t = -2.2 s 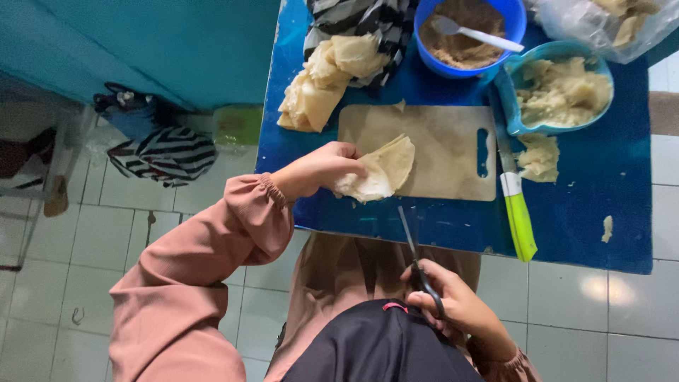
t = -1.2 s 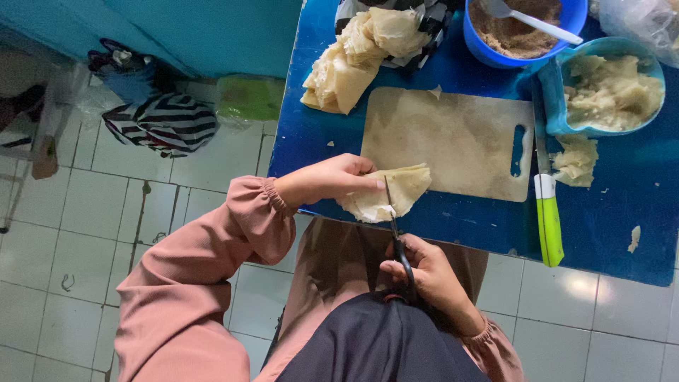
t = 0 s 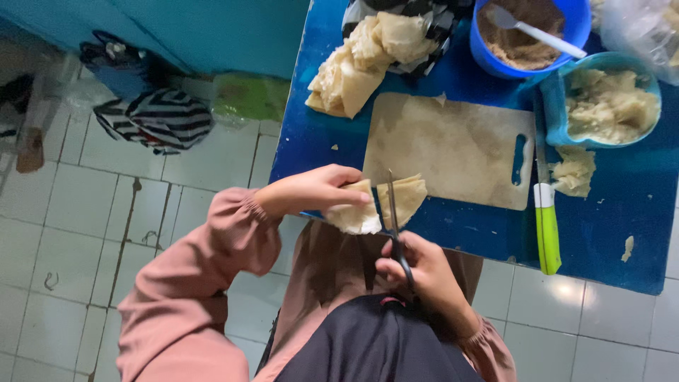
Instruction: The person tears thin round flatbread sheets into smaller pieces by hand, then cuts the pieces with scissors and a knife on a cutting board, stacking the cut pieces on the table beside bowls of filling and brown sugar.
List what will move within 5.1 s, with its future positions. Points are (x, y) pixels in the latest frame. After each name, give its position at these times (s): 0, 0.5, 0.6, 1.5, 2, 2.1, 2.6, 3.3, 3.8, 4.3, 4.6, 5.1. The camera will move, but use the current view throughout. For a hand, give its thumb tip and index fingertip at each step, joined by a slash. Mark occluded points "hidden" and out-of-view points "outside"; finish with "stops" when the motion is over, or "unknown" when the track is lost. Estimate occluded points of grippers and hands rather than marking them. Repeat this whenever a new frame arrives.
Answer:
black-handled scissors: (395, 236) (619, 250) (642, 232) (622, 214) stops
folded flatbread wedge: (371, 206) (406, 200) (409, 201) hidden hidden hidden hidden hidden hidden hidden hidden hidden
black-and-white striped plastic bag: (414, 21) (414, 21) (414, 21) (414, 21) (414, 21) (414, 21) outside outside outside outside outside outside
left hand: (370, 202)/(369, 203) (398, 202)/(396, 169) (401, 201)/(397, 177) (386, 63)/outside (375, 52)/(350, 8) (387, 64)/(376, 27) (421, 30)/outside outside outside outside outside outside
right hand: (382, 265)/(388, 258) (569, 255)/(603, 251) (597, 252)/(662, 238) (608, 215)/(643, 175) (372, 60)/(383, 37) (379, 77)/(389, 48) outside outside outside outside outside outside

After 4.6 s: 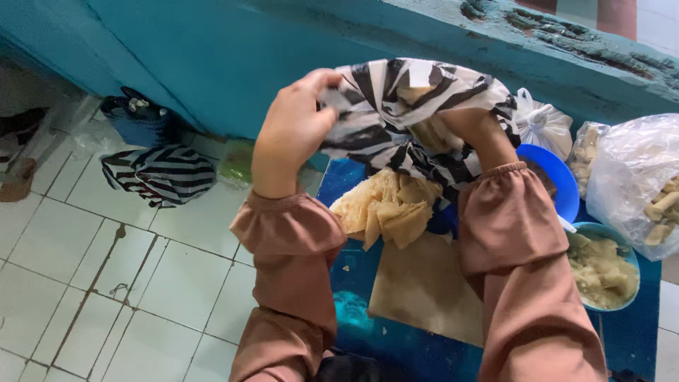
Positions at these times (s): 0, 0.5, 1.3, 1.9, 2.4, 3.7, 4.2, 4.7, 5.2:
black-and-white striped plastic bag: (414, 111) (424, 119) (428, 93) (446, 92) (434, 125) (426, 173) stops
stack of round flatbread sheets: (433, 129) (424, 119) (412, 99) (440, 108) (614, 264) (580, 369) (585, 375) stops
thin round flatbread sheet: hidden hidden hidden hidden hidden (582, 349) (510, 333) (459, 326) (462, 319)
left hand: (334, 105)/(347, 67) (391, 124)/(383, 90) (379, 101)/(380, 45) (380, 104)/(403, 52) (480, 161)/(496, 149) (454, 378)/(460, 362) (435, 299)/(468, 293) (424, 308)/(449, 288) (420, 303)/(443, 293)
right hand: (420, 98)/(422, 88) (436, 107)/(445, 108) (407, 115)/(423, 70) (475, 71)/(478, 61) (664, 295)/(656, 246) (589, 359)/(590, 357) (508, 375)/(514, 362) (469, 363)/(466, 353) (533, 352)/(529, 334)

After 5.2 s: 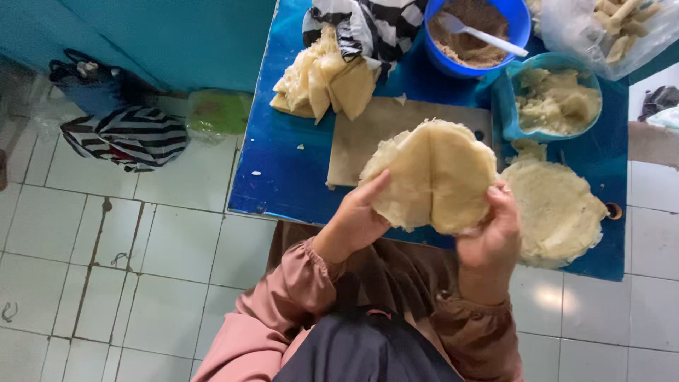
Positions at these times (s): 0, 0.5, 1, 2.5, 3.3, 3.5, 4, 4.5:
thin round flatbread sheet: (424, 175) (379, 158) (411, 135) (393, 143) (390, 137) (392, 142) (398, 151) (427, 162)
left hand: (383, 172)/(407, 163) (352, 162)/(372, 148) (389, 183)/(395, 137) (389, 195)/(386, 173) (386, 186)/(384, 160) (378, 177)/(381, 163) (352, 164)/(358, 160) (324, 161)/(331, 158)
right hand: (497, 192)/(492, 177) (636, 260)/outside (499, 195)/(501, 194) (405, 170)/(399, 174) (402, 181)/(397, 180) (404, 174)/(398, 174) (432, 157)/(422, 143) (504, 157)/(495, 146)

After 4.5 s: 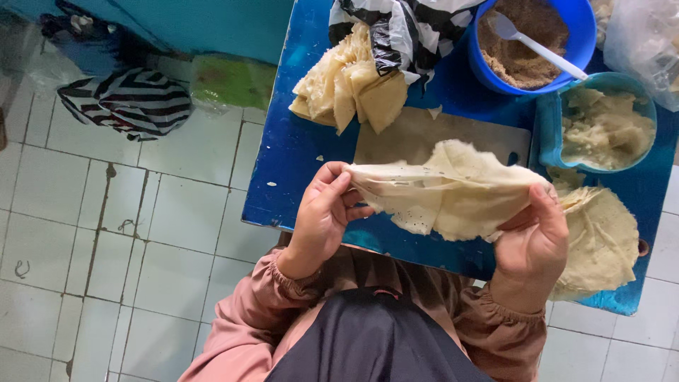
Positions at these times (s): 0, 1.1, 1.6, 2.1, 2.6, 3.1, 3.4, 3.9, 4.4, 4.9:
thin round flatbread sheet: (456, 191) (436, 223) (439, 224) (446, 201) (431, 192) (445, 202) (540, 193) (412, 179) (417, 191) (415, 188)
torn flatbread strip: hidden hidden hidden hidden hidden (388, 176) (353, 166) (341, 157) stops
left hand: (345, 175)/(352, 172) (444, 203)/(436, 187) (440, 212)/(435, 198) (402, 192)/(401, 188) (397, 197)/(385, 166) (373, 180)/(374, 164) (337, 162)/(325, 131) (375, 215)/(389, 197) (395, 233)/(398, 207) (398, 231)/(399, 223)
right hand: (538, 188)/(529, 174) (445, 217)/(453, 201) (469, 210)/(460, 195) (493, 196)/(495, 192) (473, 198)/(467, 182) (492, 198)/(485, 182) (576, 214)/(583, 194) (394, 225)/(397, 206) (401, 227)/(414, 210) (410, 222)/(413, 211)

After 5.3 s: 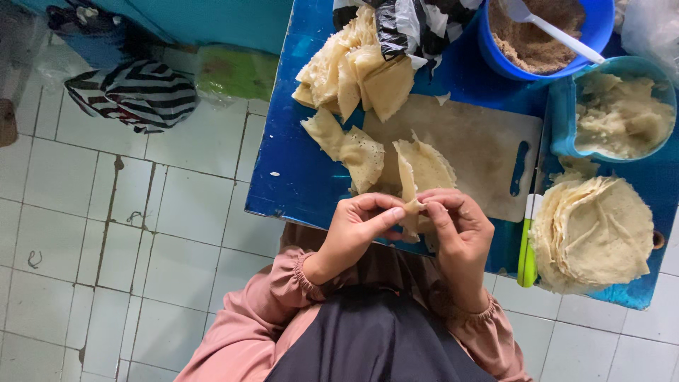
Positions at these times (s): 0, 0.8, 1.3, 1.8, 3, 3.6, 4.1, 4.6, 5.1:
thin round flatbread sheet: (424, 178) (423, 177) (430, 189) (433, 218) (431, 222) (427, 209) (430, 217) (422, 181) (351, 218)
left hand: (396, 213)/(403, 208) (396, 209)/(399, 205) (408, 218)/(412, 195) (427, 234)/(419, 216) (425, 234)/(422, 220) (396, 201)/(398, 193) (419, 214)/(417, 195) (341, 172)/(342, 158) (328, 193)/(330, 174)
right hand: (433, 205)/(428, 203) (423, 207)/(424, 206) (432, 219)/(432, 208) (445, 219)/(439, 218) (445, 220)/(441, 217) (468, 214)/(469, 214) (464, 214)/(471, 201) (488, 207)/(495, 186) (388, 231)/(366, 207)

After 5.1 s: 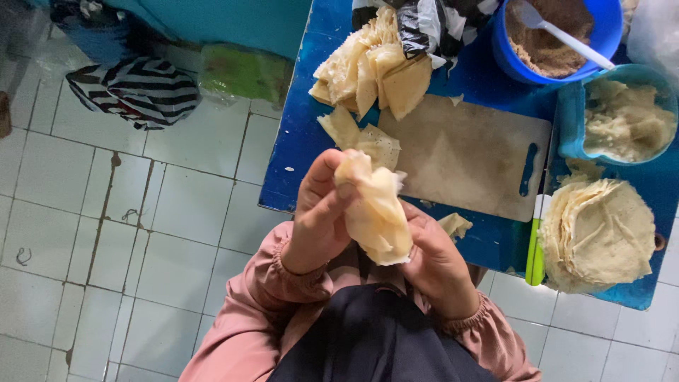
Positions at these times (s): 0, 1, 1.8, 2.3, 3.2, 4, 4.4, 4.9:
thin round flatbread sheet: (376, 209) (533, 129) (483, 157) (488, 150) (496, 119) (496, 119) (496, 119) hidden
thin round flatbread sheet: hidden (347, 142) (345, 140) (345, 140) (370, 152) (455, 175) (491, 179) (475, 148)
left hand: (348, 186)/(350, 168) (389, 171)/(387, 154) (443, 144)/(440, 138) (446, 132)/(441, 128) (378, 180)/(375, 148) (434, 166)/(438, 160) (476, 161)/(471, 157) (462, 118)/(463, 111)
right hand: (403, 227)/(379, 204) (492, 168)/(491, 155) (516, 137)/(526, 118) (482, 200)/(488, 190) (389, 193)/(390, 188) (500, 172)/(503, 134) (541, 168)/(543, 158) (528, 135)/(528, 128)

